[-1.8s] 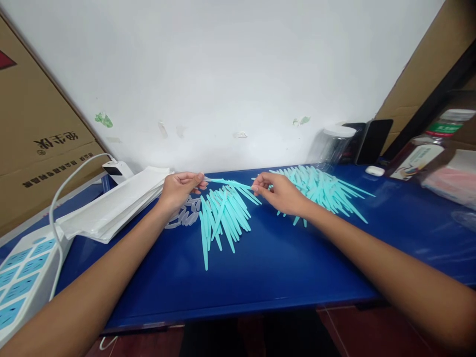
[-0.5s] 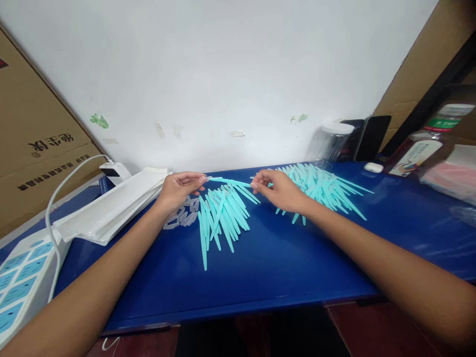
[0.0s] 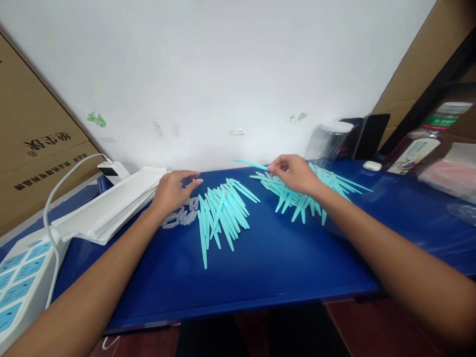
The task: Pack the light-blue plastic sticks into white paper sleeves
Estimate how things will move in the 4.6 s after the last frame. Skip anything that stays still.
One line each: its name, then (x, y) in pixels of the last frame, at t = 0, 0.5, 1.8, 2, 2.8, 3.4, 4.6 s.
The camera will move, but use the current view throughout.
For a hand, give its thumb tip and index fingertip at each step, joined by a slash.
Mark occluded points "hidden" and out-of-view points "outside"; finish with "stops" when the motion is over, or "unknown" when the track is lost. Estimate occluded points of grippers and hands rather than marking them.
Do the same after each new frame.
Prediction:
light-blue plastic stick: (246, 190) (246, 190) (238, 184) (237, 183) stops
left hand: (204, 181)/(201, 176) (198, 188)/(202, 184) (205, 176)/(208, 178) (208, 178)/(208, 181) stops
right hand: (270, 169)/(270, 174) (248, 194)/(253, 190) (256, 183)/(256, 187) stops

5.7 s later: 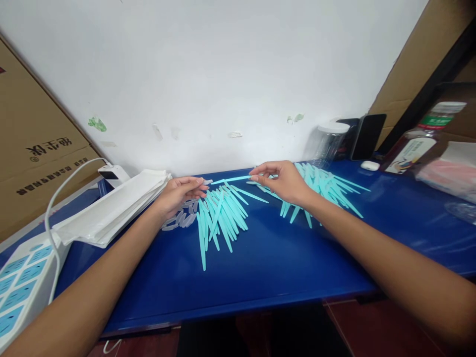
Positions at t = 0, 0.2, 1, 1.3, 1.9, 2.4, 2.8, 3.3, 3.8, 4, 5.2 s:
light-blue plastic stick: (233, 179) (233, 178) (233, 176) (230, 182) (269, 178) hidden hidden hidden hidden hidden hidden
light-blue plastic stick: (251, 195) (251, 195) (251, 195) (251, 195) (251, 195) (251, 190) (252, 193) (252, 195) (245, 177) (236, 185) (237, 185)
small clear plastic cap: (207, 182) (208, 182) (206, 181) (211, 183) (254, 176) hidden hidden hidden hidden hidden hidden
small clear plastic cap: hidden hidden hidden hidden hidden hidden hidden (197, 207) (197, 191) (205, 183) (212, 189)
left hand: (205, 181)/(206, 182) (205, 181)/(206, 182) (205, 181)/(206, 181) (210, 182)/(210, 184) (198, 191)/(194, 193) (198, 200)/(195, 196) (195, 204)/(192, 201) (200, 209)/(197, 209) (203, 188)/(198, 196) (205, 186)/(209, 184) (210, 191)/(211, 190)
right hand: (249, 177)/(251, 178) (249, 176)/(251, 177) (250, 175)/(252, 174) (247, 181)/(247, 180) (281, 178)/(281, 179) (258, 193)/(263, 193) (259, 197)/(268, 202) (259, 199)/(270, 206) (255, 183)/(259, 187) (246, 185)/(254, 189) (250, 181)/(254, 186)

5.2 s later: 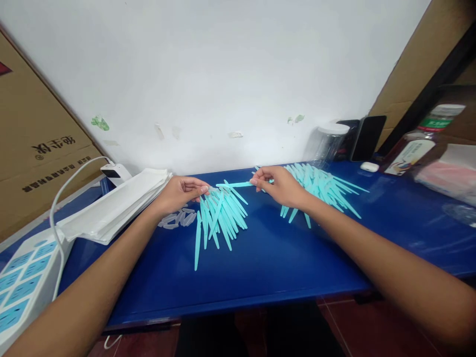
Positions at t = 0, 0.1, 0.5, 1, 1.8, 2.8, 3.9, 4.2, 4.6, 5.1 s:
light-blue plastic stick: (237, 184) (236, 187) (233, 190) (261, 175) hidden hidden hidden hidden hidden hidden
light-blue plastic stick: hidden hidden hidden (237, 193) (241, 192) (250, 191) (235, 190) (235, 189) (231, 185) hidden
small clear plastic cap: (212, 188) (212, 190) (214, 191) (249, 174) hidden hidden hidden hidden hidden hidden
small clear plastic cap: hidden hidden hidden (195, 193) (197, 193) (207, 184) (212, 187) (214, 188) (215, 183) hidden
left hand: (210, 190)/(211, 189) (211, 190)/(212, 190) (211, 189)/(211, 187) (198, 187)/(195, 185) (200, 193)/(194, 195) (206, 183)/(205, 184) (211, 187)/(210, 186) (210, 188)/(210, 187) (213, 185)/(211, 179) (195, 191)/(194, 188)
right hand: (250, 180)/(254, 185) (248, 183)/(253, 188) (246, 185)/(252, 189) (269, 171)/(272, 175) (253, 197)/(251, 198) (257, 196)/(264, 201) (249, 188)/(252, 191) (250, 187)/(253, 190) (248, 183)/(250, 187) (241, 196)/(249, 197)

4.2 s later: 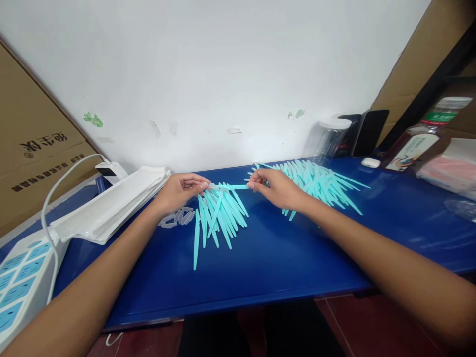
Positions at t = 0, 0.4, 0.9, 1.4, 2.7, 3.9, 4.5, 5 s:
light-blue plastic stick: hidden hidden (239, 197) (242, 194) (233, 187) hidden hidden hidden
light-blue plastic stick: hidden hidden hidden (239, 202) (239, 202) (238, 193) (233, 182) (232, 181)
small clear plastic cap: hidden hidden (191, 185) (197, 185) (219, 188) hidden hidden hidden
small clear plastic cap: hidden hidden hidden hidden hidden (190, 186) (207, 181) (206, 181)
left hand: (209, 186)/(208, 185) (212, 183)/(210, 177) (194, 189)/(192, 186) (199, 186)/(198, 187) (218, 190)/(216, 188) (192, 184)/(189, 189) (208, 182)/(208, 179) (208, 182)/(206, 179)
right hand: (249, 185)/(253, 188) (248, 180)/(250, 184) (241, 194)/(249, 195) (250, 203)/(253, 205) (244, 185)/(246, 189) (248, 200)/(253, 204) (250, 182)/(251, 187) (250, 182)/(251, 186)

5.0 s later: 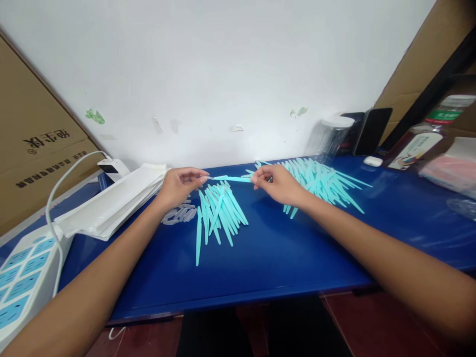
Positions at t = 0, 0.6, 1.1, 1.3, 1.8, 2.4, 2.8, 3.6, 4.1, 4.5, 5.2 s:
light-blue plastic stick: (234, 178) (232, 183) (260, 177) hidden hidden hidden hidden hidden hidden hidden hidden
light-blue plastic stick: hidden hidden hidden hidden (241, 187) (234, 184) (231, 191) hidden hidden hidden hidden
light-blue plastic stick: hidden hidden hidden hidden hidden hidden hidden hidden (242, 196) (234, 182) (232, 186)
small clear plastic cap: (207, 178) (217, 181) (245, 176) hidden hidden hidden hidden hidden hidden hidden hidden
small clear plastic cap: hidden hidden hidden (187, 201) (198, 186) (210, 184) (219, 191) hidden hidden hidden hidden
small clear plastic cap: hidden hidden hidden hidden hidden hidden hidden hidden (198, 179) (208, 176) (219, 183)
left hand: (210, 179)/(208, 176) (216, 186)/(213, 182) (190, 197)/(187, 191) (186, 205)/(187, 199) (202, 190)/(198, 190) (211, 188)/(210, 185) (217, 192)/(216, 187) (198, 208)/(197, 202) (205, 185)/(207, 179) (209, 176)/(206, 173) (218, 182)/(216, 177)
right hand: (252, 180)/(253, 184) (247, 183)/(249, 189) (275, 172)/(277, 175) (244, 193)/(253, 196) (252, 197)/(253, 198) (247, 185)/(250, 190) (243, 190)/(245, 194) (245, 202)/(252, 205) (250, 206)/(255, 207) (248, 189)/(250, 192) (245, 186)/(246, 191)

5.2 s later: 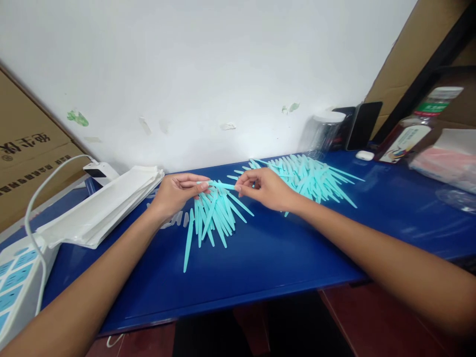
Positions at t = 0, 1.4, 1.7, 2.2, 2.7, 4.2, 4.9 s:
light-blue plastic stick: (240, 203) (229, 181) (227, 187) (245, 180) hidden hidden hidden
light-blue plastic stick: hidden hidden hidden hidden (233, 196) (226, 181) (252, 175)
small clear plastic cap: hidden (207, 180) (214, 187) (231, 175) hidden hidden hidden
small clear plastic cap: hidden hidden hidden (183, 195) (192, 191) (203, 177) (237, 171)
left hand: (209, 182)/(208, 177) (207, 183)/(206, 183) (213, 191)/(211, 192) (185, 196)/(181, 195) (195, 194)/(190, 194) (200, 179)/(199, 176) (189, 189)/(183, 187)
right hand: (237, 185)/(239, 190) (242, 183)/(246, 186) (237, 188)/(242, 191) (250, 180)/(259, 180) (244, 204)/(247, 206) (243, 190)/(242, 194) (264, 174)/(265, 177)

